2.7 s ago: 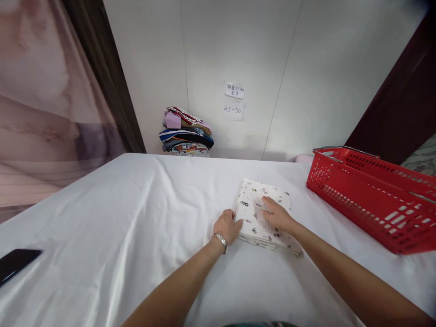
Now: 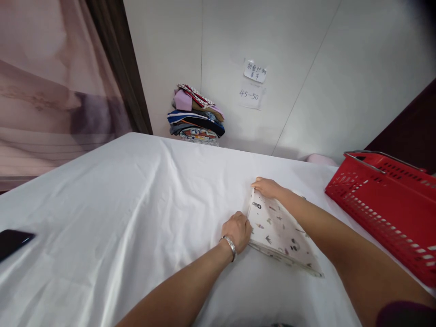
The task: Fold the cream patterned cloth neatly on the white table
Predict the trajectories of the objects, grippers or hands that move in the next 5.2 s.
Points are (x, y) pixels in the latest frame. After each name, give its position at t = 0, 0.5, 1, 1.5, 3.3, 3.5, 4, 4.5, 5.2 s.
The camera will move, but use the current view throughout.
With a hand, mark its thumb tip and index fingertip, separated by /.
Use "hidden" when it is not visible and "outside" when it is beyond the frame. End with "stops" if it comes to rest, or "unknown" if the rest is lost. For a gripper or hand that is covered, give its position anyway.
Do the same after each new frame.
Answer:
cream patterned cloth: (279, 225) (279, 225) (281, 223) (279, 222) (279, 218) (279, 217) (279, 215) (280, 220) (276, 215)
left hand: (247, 220)/(247, 227) (246, 221)/(246, 228) (246, 226)/(253, 218) (247, 226)/(252, 220) (247, 226)/(252, 220) (250, 231)/(255, 224) (247, 230)/(250, 226) (248, 229)/(256, 210) (258, 237)/(263, 234)
right hand: (257, 188)/(254, 192) (255, 188)/(252, 190) (252, 193)/(250, 187) (245, 190)/(246, 181) (302, 231)/(308, 215) (304, 230)/(306, 216) (259, 221)/(257, 206) (250, 239)/(245, 212) (293, 256)/(291, 234)

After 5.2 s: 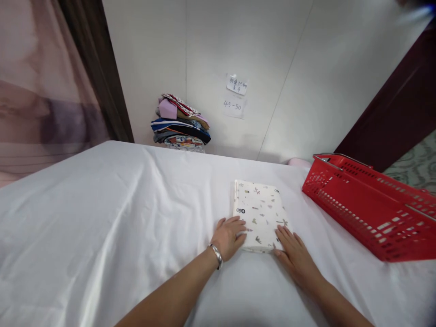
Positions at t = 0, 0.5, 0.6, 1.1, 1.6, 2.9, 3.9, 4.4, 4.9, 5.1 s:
cream patterned cloth: (260, 214) (262, 216) (262, 216) (262, 216) (259, 218) (263, 216) (265, 217) (264, 216) (269, 227) (273, 228)
left hand: (244, 236)/(249, 233) (243, 236)/(249, 232) (243, 237)/(249, 232) (242, 239)/(249, 233) (242, 239)/(250, 233) (242, 235)/(245, 231) (245, 213)/(232, 205) (248, 211)/(234, 207) (254, 234)/(239, 222) (272, 256)/(252, 237)
right hand: (277, 251)/(274, 231) (268, 199)/(270, 190) (264, 194)/(268, 188) (240, 190)/(242, 183) (232, 189)/(235, 182) (291, 227)/(292, 221) (289, 225)/(291, 218) (287, 227)/(290, 218) (296, 233)/(296, 222) (302, 227)/(302, 217)

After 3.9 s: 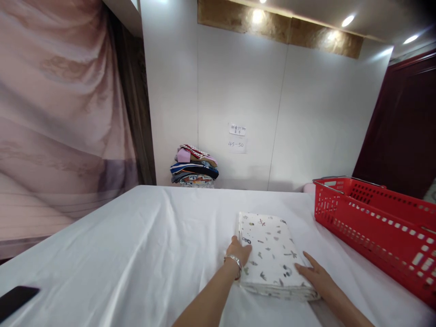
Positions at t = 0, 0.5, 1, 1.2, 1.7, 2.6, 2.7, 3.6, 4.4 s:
cream patterned cloth: (271, 251) (271, 250) (277, 263) (282, 265) (283, 269) (231, 240) (232, 239) (233, 234) (235, 234)
left hand: (249, 247)/(237, 239) (251, 244)/(240, 241) (258, 270)/(244, 258) (278, 297)/(260, 277) (246, 234)/(237, 226) (202, 223)/(198, 224) (200, 220)/(197, 223) (191, 228)/(192, 224) (194, 228)/(196, 221)
right hand: (297, 259)/(304, 253) (296, 262)/(303, 253) (308, 270)/(310, 258) (316, 263)/(318, 252) (307, 260)/(312, 254) (252, 224)/(254, 222) (254, 225)/(256, 222) (236, 275)/(227, 265) (237, 270)/(228, 267)

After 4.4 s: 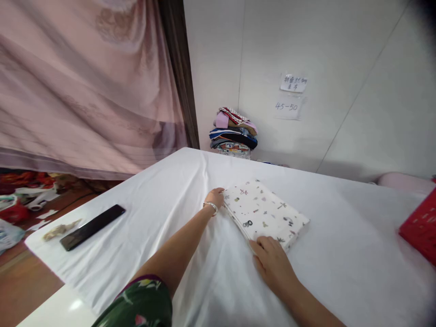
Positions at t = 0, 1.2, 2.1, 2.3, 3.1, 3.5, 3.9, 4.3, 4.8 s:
cream patterned cloth: (264, 215) (263, 220) (268, 227) (266, 225) (266, 222) (265, 223) (266, 223) (265, 229) (270, 226)
left hand: (222, 196)/(225, 190) (230, 198)/(228, 193) (249, 206)/(245, 194) (253, 203)/(248, 191) (261, 213)/(257, 201) (263, 226)/(261, 212) (258, 231)/(258, 223) (253, 245)/(255, 229) (231, 229)/(234, 221)
right hand: (259, 254)/(250, 246) (306, 221)/(308, 212) unknown

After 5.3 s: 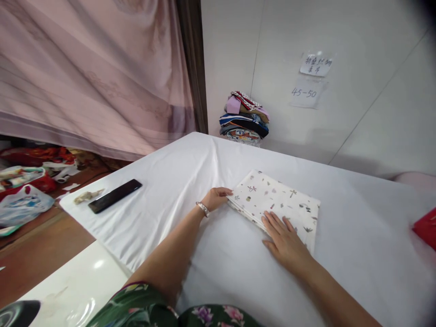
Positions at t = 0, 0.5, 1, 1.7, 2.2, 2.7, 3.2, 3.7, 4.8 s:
left hand: (228, 200)/(232, 196) (225, 202)/(230, 198) (229, 203)/(231, 198) (228, 201)/(227, 199) (228, 200)/(225, 198) (227, 200)/(225, 199) (231, 202)/(238, 196) (226, 200)/(233, 202) (233, 205)/(238, 207)

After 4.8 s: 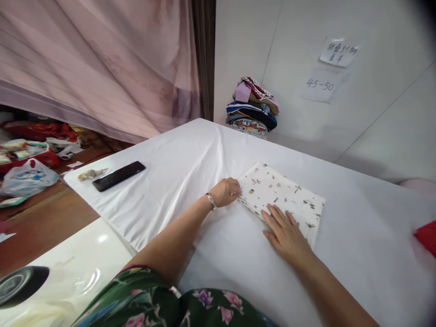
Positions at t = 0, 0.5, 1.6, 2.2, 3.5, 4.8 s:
cream patterned cloth: (281, 202) (281, 200) (272, 198) (272, 202) (273, 203) (282, 224)
left hand: (236, 195)/(242, 197) (240, 198)/(244, 200) (262, 198)/(264, 187) unknown
right hand: (267, 230)/(262, 212) (267, 231)/(261, 212) (295, 204)/(296, 191) (281, 186)/(285, 176) (284, 186)/(287, 179) (300, 203)/(299, 202)

